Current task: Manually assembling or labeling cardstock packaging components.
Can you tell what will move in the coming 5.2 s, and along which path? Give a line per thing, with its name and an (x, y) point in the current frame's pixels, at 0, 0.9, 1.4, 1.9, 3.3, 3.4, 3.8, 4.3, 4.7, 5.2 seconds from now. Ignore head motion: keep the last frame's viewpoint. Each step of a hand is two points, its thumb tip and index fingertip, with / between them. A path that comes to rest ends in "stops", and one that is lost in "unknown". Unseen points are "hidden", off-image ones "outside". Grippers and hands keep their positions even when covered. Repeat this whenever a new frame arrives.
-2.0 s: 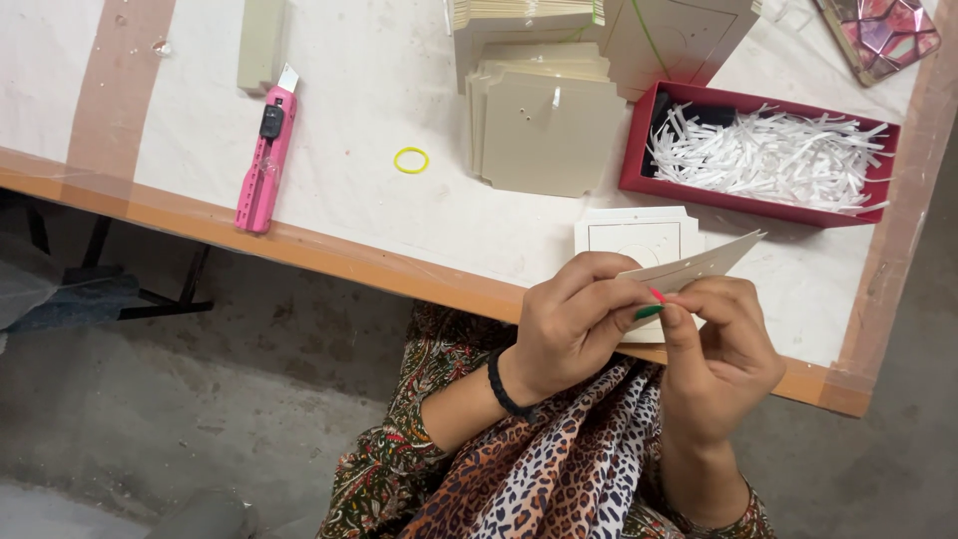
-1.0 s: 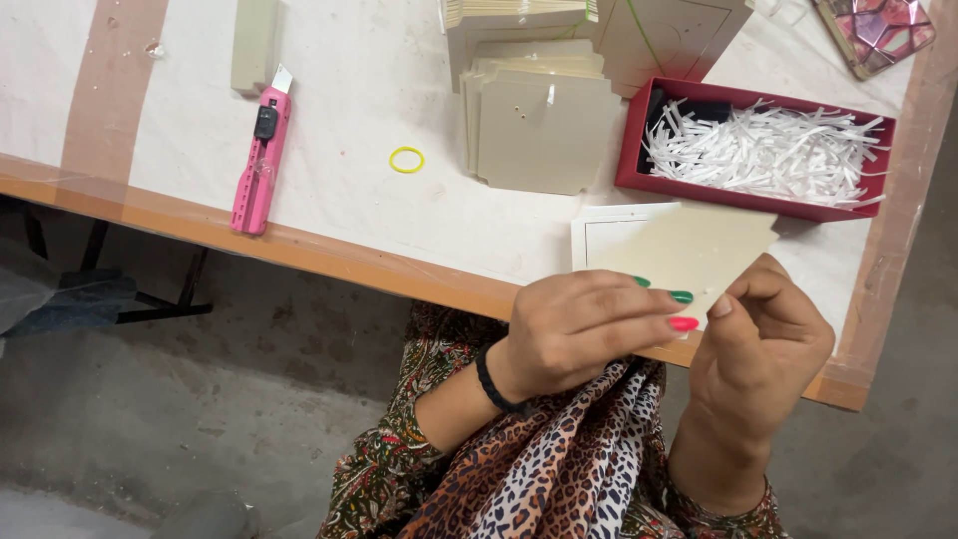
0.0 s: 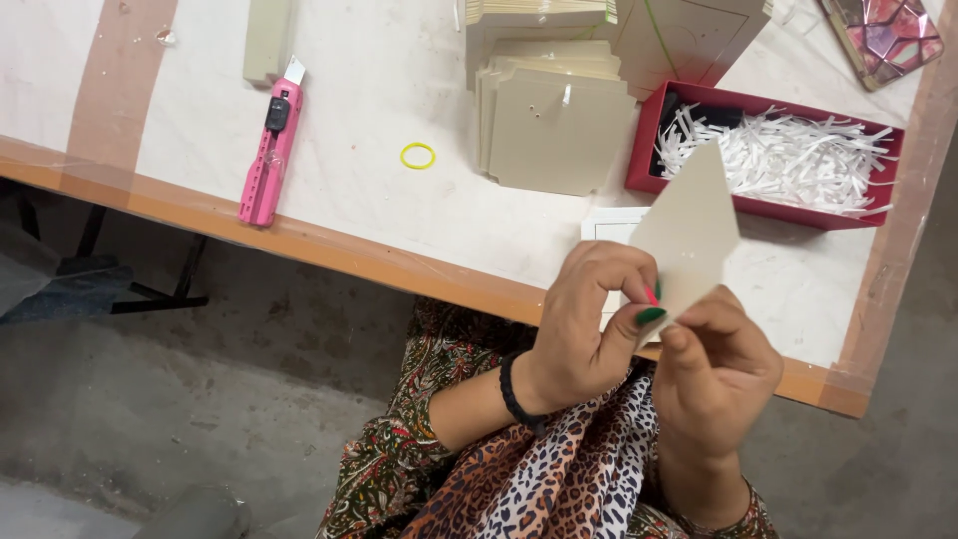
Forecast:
cream notched card: (684, 240) (628, 245) (598, 243) (534, 126) (569, 135) stops
cream notched card: (612, 231) (612, 231) (612, 231) (612, 231) (612, 231) (612, 231) (612, 231) (612, 231) (612, 231) (638, 255)
short white ribbon: hidden hidden hidden hidden (689, 264) (687, 274) (669, 304) (677, 307) (668, 244) (681, 270)
left hand: (657, 304)/(639, 291) (651, 324)/(629, 309) (624, 281)/(612, 267) (544, 232)/(540, 218) (667, 275)/(694, 274) (670, 303)/(687, 306) (674, 320)/(675, 269) (660, 314)/(662, 305) (628, 250)/(609, 199) (623, 241)/(612, 184)
right hand: (674, 330)/(674, 320) (657, 339)/(666, 328) (656, 257)/(663, 254) (574, 85)/(585, 68) (713, 245)/(707, 249) (708, 269)/(699, 270) (670, 313)/(674, 297) (654, 319)/(663, 297) (677, 246)/(683, 242) (641, 213)/(648, 214)

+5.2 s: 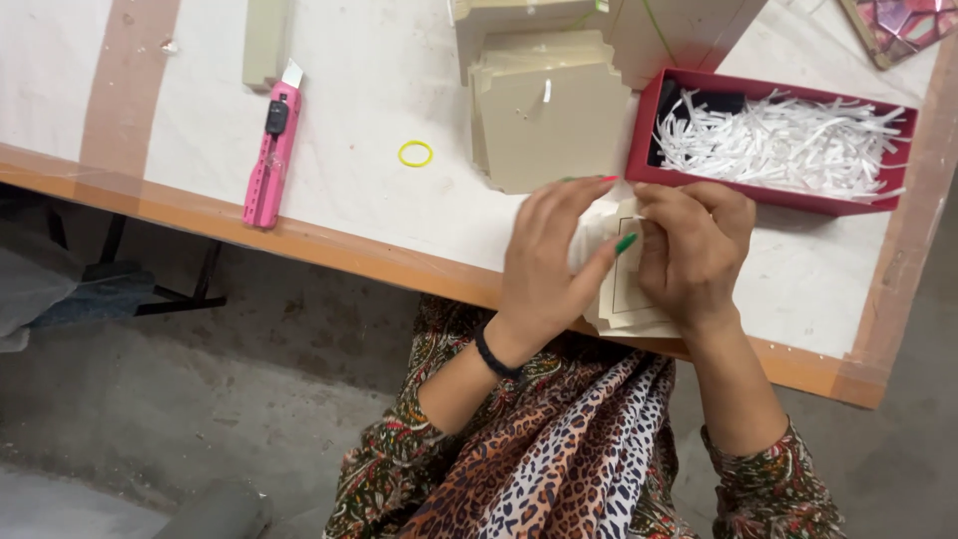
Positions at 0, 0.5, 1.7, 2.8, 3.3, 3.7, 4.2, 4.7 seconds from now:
cream notched card: (629, 252) (707, 273) (724, 277) (708, 205) (708, 195) (718, 184) (760, 217) (788, 196)
short white ribbon: (680, 267) (693, 296) (719, 291) (720, 295) (703, 292) (688, 289) (669, 286) (679, 284)
left hand: (618, 238)/(606, 181) (619, 274)/(655, 259) (650, 300)/(668, 280) (663, 326)/(686, 314) (688, 286)/(684, 276) (670, 260)/(653, 247) (661, 269)/(648, 258) (683, 269)/(682, 251)
right hand: (639, 210)/(645, 211) (694, 299)/(699, 303) (728, 302)/(735, 305) (724, 311)/(732, 285) (704, 303)/(708, 300) (667, 293)/(676, 281) (689, 290)/(697, 260) (696, 287)/(704, 281)

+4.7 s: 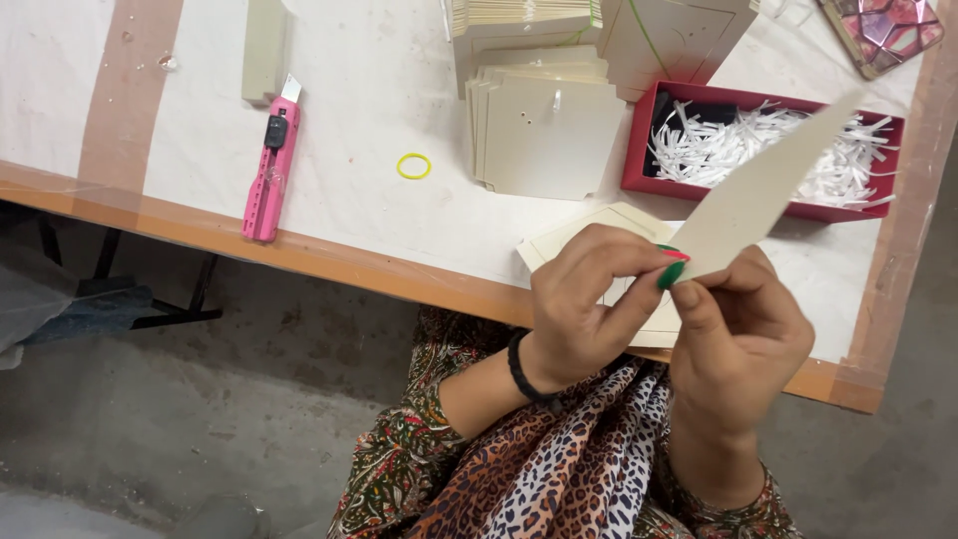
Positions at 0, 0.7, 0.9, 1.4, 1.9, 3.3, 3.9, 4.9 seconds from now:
cream notched card: (756, 195) (698, 182) (712, 187) (657, 193) (544, 175) (490, 130) (490, 121) (510, 91)
stack of ribboned cream cards: (542, 117) (542, 117) (542, 117) (542, 117) (542, 117) (504, 102) (500, 99) (509, 79)
short white ribbon: (664, 282) (679, 279) (683, 279) (669, 282) hidden (481, 98) hidden (510, 55)
left hand: (667, 269)/(664, 252) (667, 283)/(647, 276) (668, 287)/(656, 277) (656, 295)/(648, 275) (561, 231)/(475, 171) (502, 145)/(428, 73) (489, 135)/(418, 72) (512, 132)/(425, 74)
right hand: (680, 286)/(689, 280) (685, 294)/(690, 287) (679, 305)/(700, 290) (683, 289)/(705, 282) (656, 142)/(661, 156) (562, 106)/outside (582, 103)/(593, 52) (588, 73)/outside

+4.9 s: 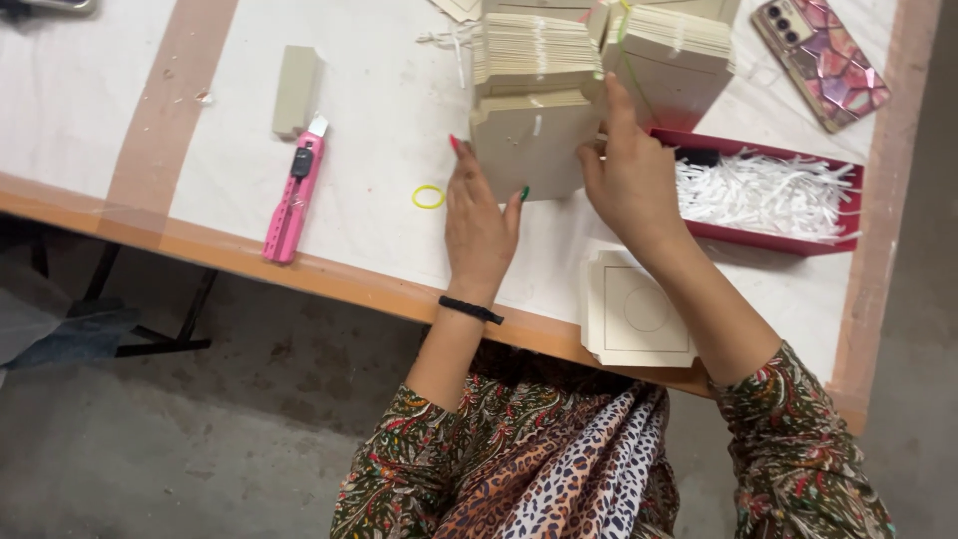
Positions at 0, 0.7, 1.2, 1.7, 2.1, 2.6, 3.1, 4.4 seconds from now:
cream notched card: (534, 153) (576, 175) stops
cream notched card: (641, 308) (641, 308) (641, 308) (641, 308) (641, 308) (641, 308) (641, 308) (651, 336)
stack of ribboned cream cards: (533, 144) (578, 166) stops
short white ribbon: (537, 126) (584, 150) stops
short white ribbon: hidden hidden (703, 156) (680, 339) (670, 346) (676, 346) (680, 347) hidden
left hand: (522, 193)/(454, 141) (513, 187)/(471, 146) (535, 199)/(487, 145) (677, 373)/(691, 376) (667, 356)/(675, 320) (660, 350)/(670, 336) (671, 357)/(672, 343) (643, 331)/(646, 261)
right hand: (587, 148)/(616, 74) (669, 170)/(677, 169) (706, 167)/(708, 166) (685, 343)/(679, 345) (668, 354)/(672, 348) (657, 364)/(661, 343) (670, 355)/(662, 344) (674, 300)/(676, 292)

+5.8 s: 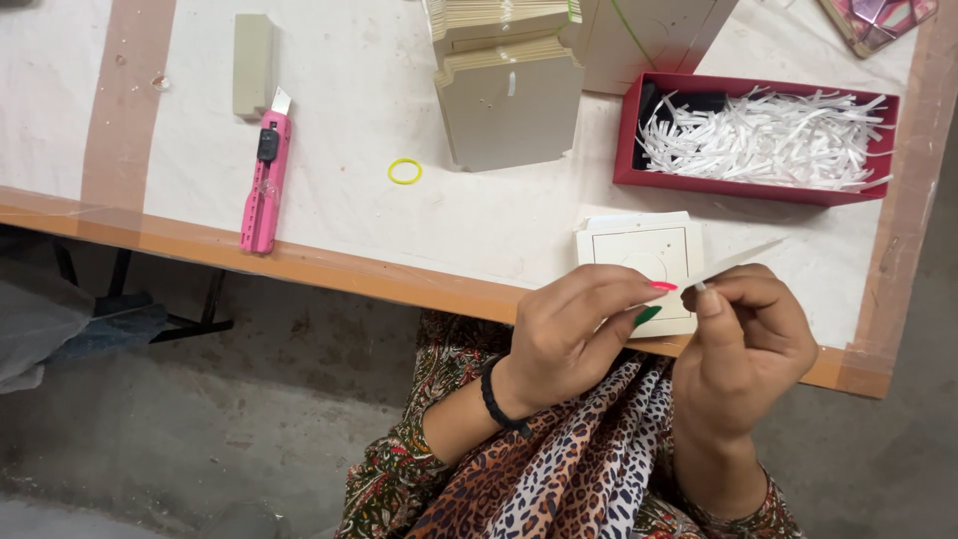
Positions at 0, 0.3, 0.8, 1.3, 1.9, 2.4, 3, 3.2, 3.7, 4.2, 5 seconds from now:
cream notched card: (711, 273) (717, 269) (656, 206) (616, 218) (651, 283) (604, 251) (616, 258) (617, 143) (494, 132) (509, 190) (509, 190)
short white ribbon: (699, 286) (697, 286) (695, 286) hidden hidden (659, 318) (644, 267) (596, 212) (498, 99) (503, 157) (503, 157)
short white ribbon: hidden hidden hidden hidden hidden hidden hidden hidden hidden (716, 136) (684, 232)
left hand: (638, 303)/(653, 281) (635, 310)/(653, 290) (662, 350)/(676, 310) (645, 291)/(631, 279) (647, 311)/(645, 291) (642, 318)/(620, 310) (558, 254)/(552, 240) (486, 168)/(481, 162) (478, 163)/(426, 116) (506, 185)/(423, 114) (570, 220)/(571, 198)
right hand: (712, 293)/(709, 301) (713, 292)/(709, 300) (705, 295)/(700, 288) (658, 315)/(658, 303) (678, 303)/(667, 309) (661, 331)/(664, 318) (665, 256)/(676, 255) (746, 145)/(768, 131) (681, 136)/(692, 126) (723, 140)/(724, 141) (684, 249)/(671, 251)

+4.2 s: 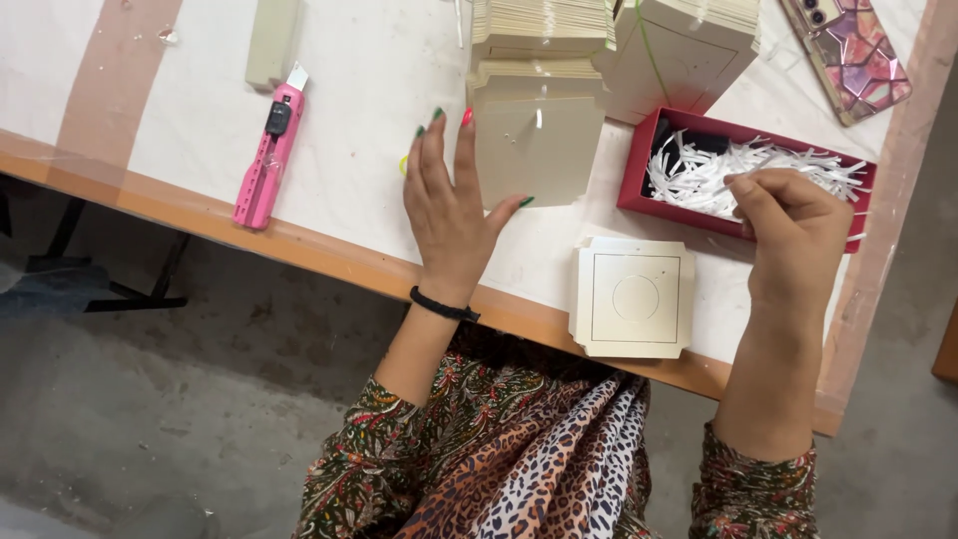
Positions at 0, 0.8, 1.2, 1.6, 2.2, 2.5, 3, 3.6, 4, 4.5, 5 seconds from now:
cream notched card: (635, 298) (635, 298) (635, 298) (635, 298) (635, 298) (635, 298) (635, 298) (633, 311) (668, 320) (681, 275) (715, 312)
short white ribbon: (730, 181) (697, 266) (686, 281) (666, 304) (651, 331) (655, 330) (655, 335) (689, 337) (709, 338) (698, 329) hidden
left hand: (526, 199)/(464, 119) (592, 241)/(601, 220) (520, 195)/(477, 146) (629, 336)/(644, 343) (649, 339)/(655, 303) (640, 342)/(650, 323) (636, 338)/(643, 330) (613, 288)/(615, 246) (642, 296)/(655, 255) (628, 285)/(626, 261) (663, 336)/(673, 320)
right hand: (737, 185)/(737, 186) (695, 281)/(683, 282) (684, 292)/(675, 295) (665, 323)/(658, 328) (654, 335)/(656, 323) (657, 332)/(665, 319) (637, 347)/(639, 337) (650, 284)/(657, 279) (695, 330)/(703, 331) (693, 329)/(702, 330) (668, 334)/(682, 331)

